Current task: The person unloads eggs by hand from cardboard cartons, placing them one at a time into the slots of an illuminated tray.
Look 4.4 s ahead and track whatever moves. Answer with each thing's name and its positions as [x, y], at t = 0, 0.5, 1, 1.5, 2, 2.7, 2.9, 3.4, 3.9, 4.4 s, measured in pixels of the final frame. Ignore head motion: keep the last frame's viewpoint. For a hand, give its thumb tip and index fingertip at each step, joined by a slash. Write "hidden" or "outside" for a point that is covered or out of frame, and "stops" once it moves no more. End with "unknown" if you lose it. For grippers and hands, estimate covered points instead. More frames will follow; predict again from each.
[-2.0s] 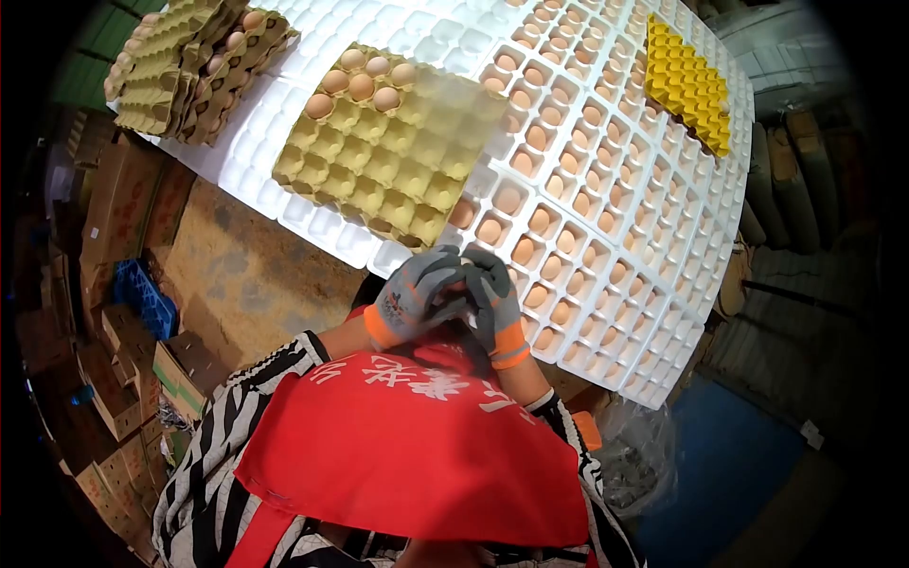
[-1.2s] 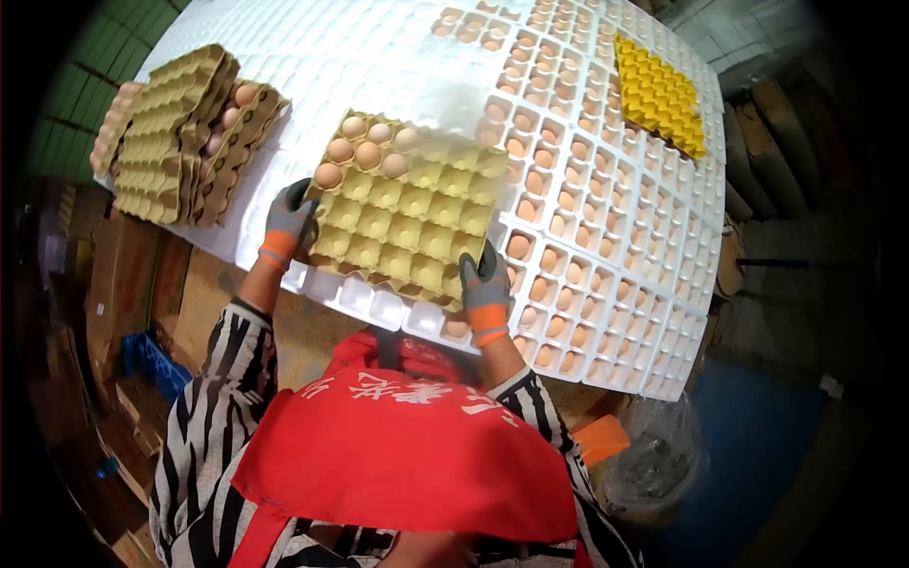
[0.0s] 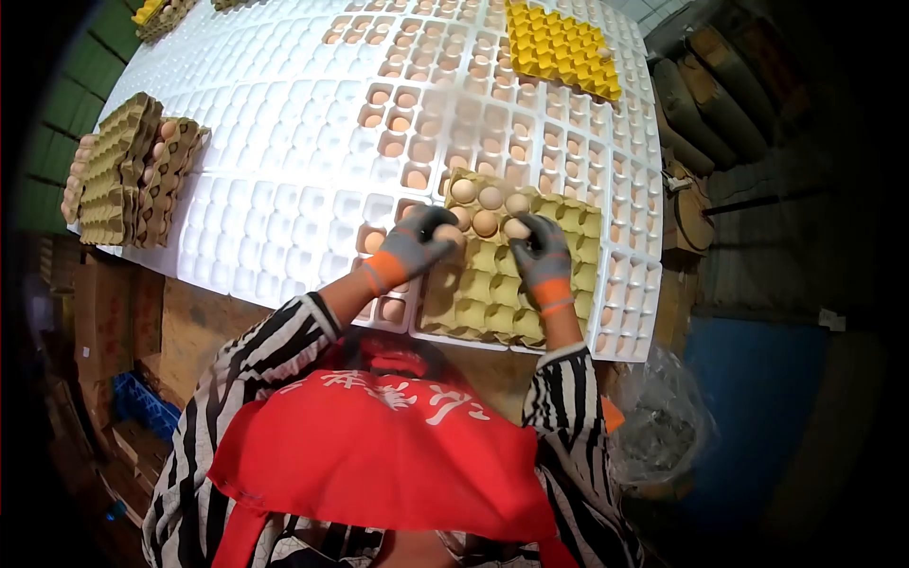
handful of brown eggs: [450, 231] [447, 219] [319, 217] hidden hidden hidden hidden hidden hidden hidden
handful of brown eggs: [511, 227] [517, 227] [526, 202] [404, 216] hidden hidden hidden hidden hidden hidden
handful of brown eggs: [477, 193] [477, 193] [477, 193] [477, 193] [477, 193] [526, 197] [497, 199] [358, 244] [338, 251] [338, 251]
left hand: [447, 238]/[451, 221] [453, 222]/[447, 201] [308, 206]/[298, 192] [341, 174]/[350, 143] [343, 211]/[334, 170] [340, 211]/[338, 171] [341, 211]/[339, 172] [327, 195]/[333, 172] [319, 192]/[328, 175] [444, 275]/[431, 245]
right hand: [521, 239]/[526, 216] [507, 234]/[523, 207] [518, 212]/[531, 196] [368, 205]/[375, 185] [353, 131]/[360, 107] [512, 199]/[521, 182] [478, 192]/[485, 171] [335, 247]/[341, 222] [372, 279]/[372, 249] [597, 309]/[604, 298]

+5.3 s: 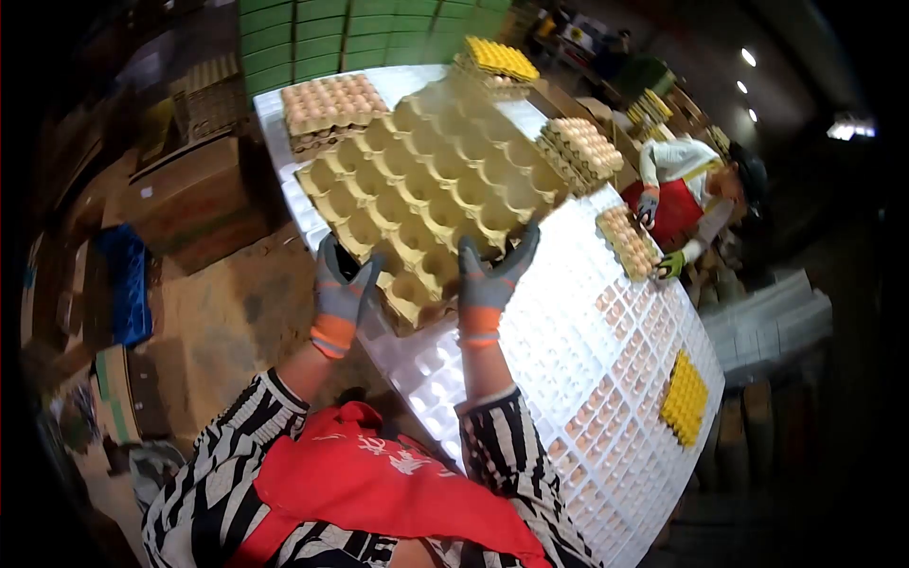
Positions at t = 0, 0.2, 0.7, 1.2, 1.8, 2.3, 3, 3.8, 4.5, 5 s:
cardboard egg carton: [430, 196] [423, 217] [424, 210] [337, 76] [337, 87] stops
stack of empty cardboard egg cartons: [426, 232] [422, 231] [422, 222] [341, 86] [337, 98] stops
handful of brown eggs: hidden hidden hidden hidden hidden [414, 254] [449, 272] [423, 422] [412, 409] [412, 409]
handful of brown eggs: hidden hidden hidden hidden hidden [442, 328] [460, 304] [456, 482] [462, 474] [462, 474]
left hand: [376, 259]/[349, 229] [371, 261]/[342, 242] [392, 251]/[386, 249] [309, 95]/[306, 97] [389, 286]/[410, 278] [431, 234]/[443, 233] [449, 263]/[468, 262] [449, 437]/[469, 420] [433, 401]/[450, 392] [406, 316]/[438, 298]
right hand: [468, 246]/[533, 223] [461, 259]/[506, 243] [473, 248]/[507, 239] [503, 331]/[520, 324] [405, 306]/[427, 288] [428, 302]/[460, 288] [458, 292]/[481, 287] [475, 472]/[499, 466] [512, 488]/[521, 474] [518, 404]/[533, 390]

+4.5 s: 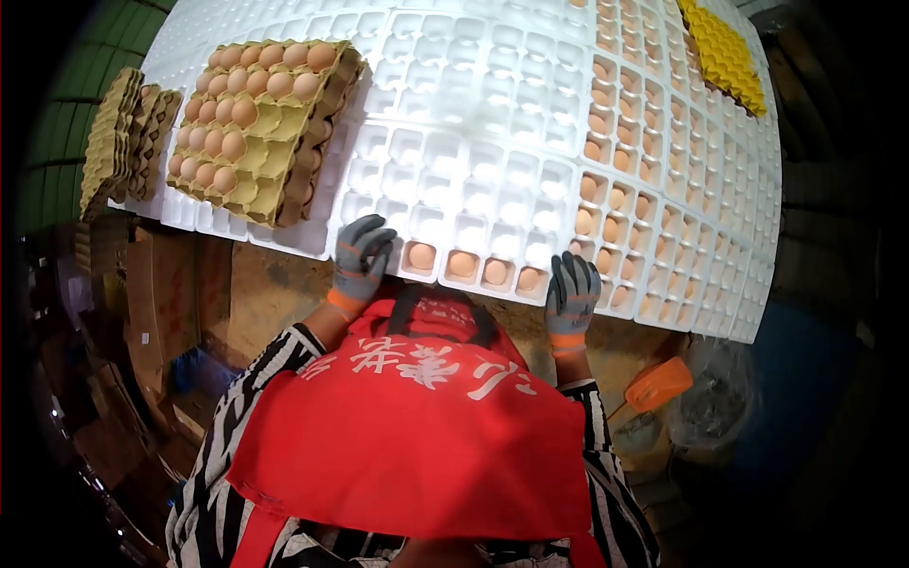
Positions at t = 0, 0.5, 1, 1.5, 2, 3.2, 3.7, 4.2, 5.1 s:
handful of brown eggs: hidden hidden [224, 182] [234, 152] [258, 113] [391, 216] stops
handful of brown eggs: hidden hidden [314, 73] [306, 56] [323, 57] [502, 238] [502, 238] hidden hidden
handful of brown eggs: hidden hidden hidden hidden hidden hidden hidden [208, 142] [204, 88]
left hand: [387, 252]/[391, 230] [243, 233]/[231, 195] [208, 196]/[205, 170] [211, 161]/[221, 133] [230, 120]/[245, 97] [363, 212]/[367, 182] [237, 205]/[228, 174] [207, 155]/[214, 132] [199, 112]/[208, 84]
right hand: [563, 281]/[561, 258] [462, 189]/[468, 154] [301, 69]/[313, 55] [290, 58]/[308, 31] [302, 72]/[325, 40] [527, 244]/[528, 220] [376, 236]/[379, 215] [266, 64]/[264, 35] [250, 60]/[267, 31]

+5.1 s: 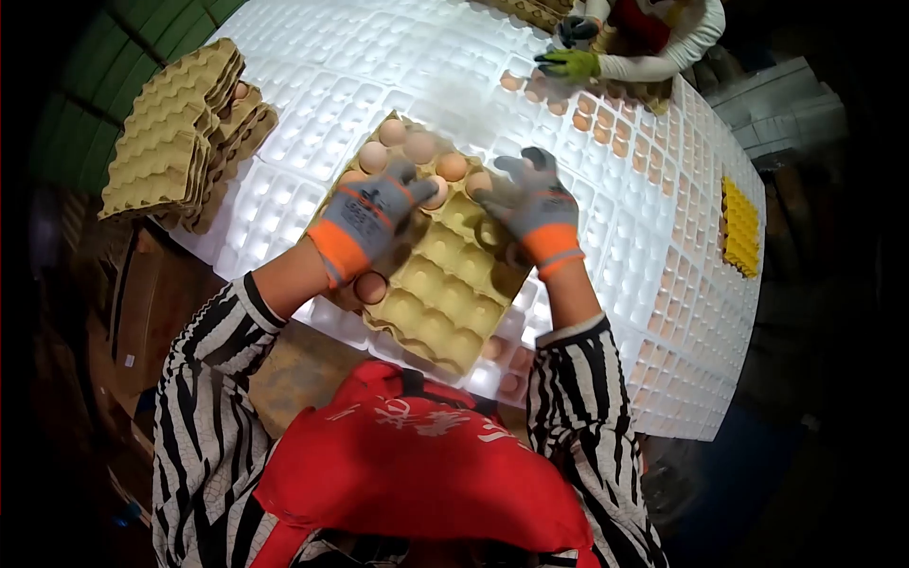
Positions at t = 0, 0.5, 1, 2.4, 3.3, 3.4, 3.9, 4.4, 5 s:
handful of brown eggs: [423, 196] [400, 159] [506, 321] hidden hidden hidden hidden hidden [491, 318]
handful of brown eggs: [487, 185] [617, 298] [595, 368] hidden hidden hidden hidden hidden [599, 357]
handful of brown eggs: hidden hidden hidden hidden [343, 191] [367, 169] [381, 174] [537, 306] [511, 292]
handful of brown eggs: hidden hidden hidden [363, 285] [494, 155] [455, 166] [596, 283] [614, 341] [610, 335]
left hand: [409, 223]/[431, 195] [419, 191]/[436, 177] [567, 362]/[578, 340] [335, 283]/[348, 267] [323, 180]/[345, 155] [361, 180]/[370, 149] [407, 201]/[411, 166] [572, 334]/[570, 308] [541, 299]/[549, 274]
right hand: [485, 193]/[506, 165] [616, 305]/[624, 291] [598, 377]/[615, 360] [359, 307]/[365, 269] [467, 165]/[475, 133] [447, 176]/[465, 150] [622, 269]/[583, 261] [613, 349]/[625, 338] [637, 337]/[646, 322]

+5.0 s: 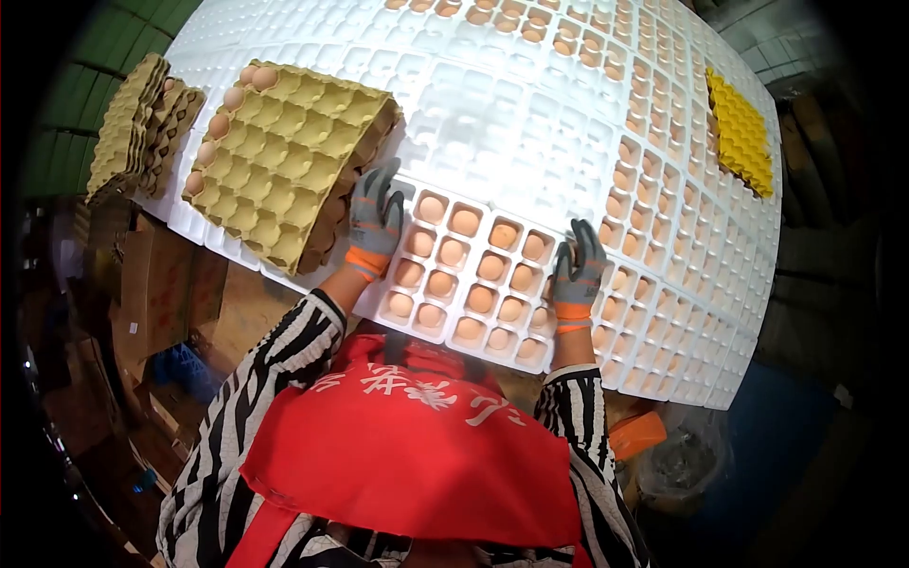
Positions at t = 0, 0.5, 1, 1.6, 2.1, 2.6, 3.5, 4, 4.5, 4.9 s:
cardboard egg carton: [284, 160] [284, 160] [284, 160] [284, 160] [284, 160] [284, 160] [284, 160] [280, 153] [236, 158] [109, 128]
handful of brown eggs: hidden [173, 156] [169, 180] [181, 152] [210, 122] [215, 93] [448, 169] hidden hidden hidden
handful of brown eggs: hidden hidden [242, 74] [242, 48] [230, 74] [576, 238] [549, 205] hidden hidden hidden
left hand: [394, 194]/[394, 162] [288, 210]/[266, 178] [188, 187]/[174, 170] [194, 152]/[187, 137] [205, 143]/[215, 114] [214, 111]/[213, 74] [433, 155]/[435, 127] [231, 218]/[209, 233] [214, 249]/[166, 237] [72, 200]/[63, 182]
right hand: [567, 246]/[577, 224] [461, 175]/[473, 146] [245, 77]/[257, 57] [236, 52]/[245, 32] [231, 85]/[228, 53] [565, 243]/[582, 225] [572, 209]/[571, 185] [461, 138]/[475, 101] [316, 117]/[319, 81] [119, 154]/[128, 103]

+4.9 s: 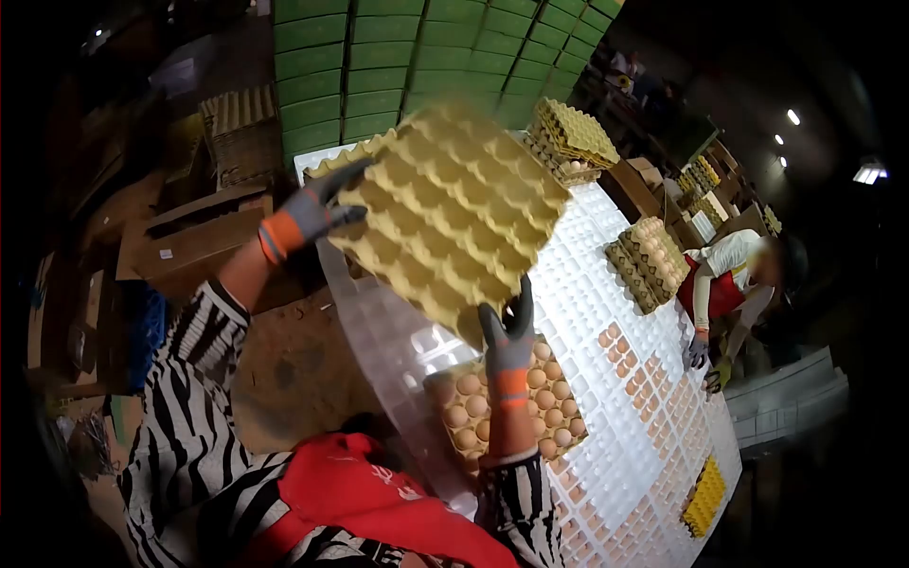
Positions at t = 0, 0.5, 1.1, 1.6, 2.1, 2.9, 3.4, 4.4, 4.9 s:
cardboard egg carton: [447, 216] [393, 179] [396, 186] [409, 185] stops
handful of brown eggs: hidden hidden hidden hidden [493, 456] [529, 420] [568, 433] hidden hidden
handful of brown eggs: hidden hidden hidden [495, 461] [507, 489] [569, 493] [596, 471] hidden hidden
left hand: [367, 211]/[368, 162] [328, 151]/[332, 138] [335, 157]/[338, 138] [451, 435]/[482, 425] [487, 460]/[505, 447] [515, 426]/[539, 420] [563, 447]/[568, 433] [637, 402]/[644, 395] [537, 436]/[564, 427]
right hand: [482, 308]/[520, 276] [401, 222]/[436, 210] [415, 223]/[449, 215] [491, 507]/[510, 497] [484, 491]/[505, 478] [542, 482]/[562, 468] [581, 478]/[577, 466] [666, 453]/[673, 445] [565, 465]/[580, 449]

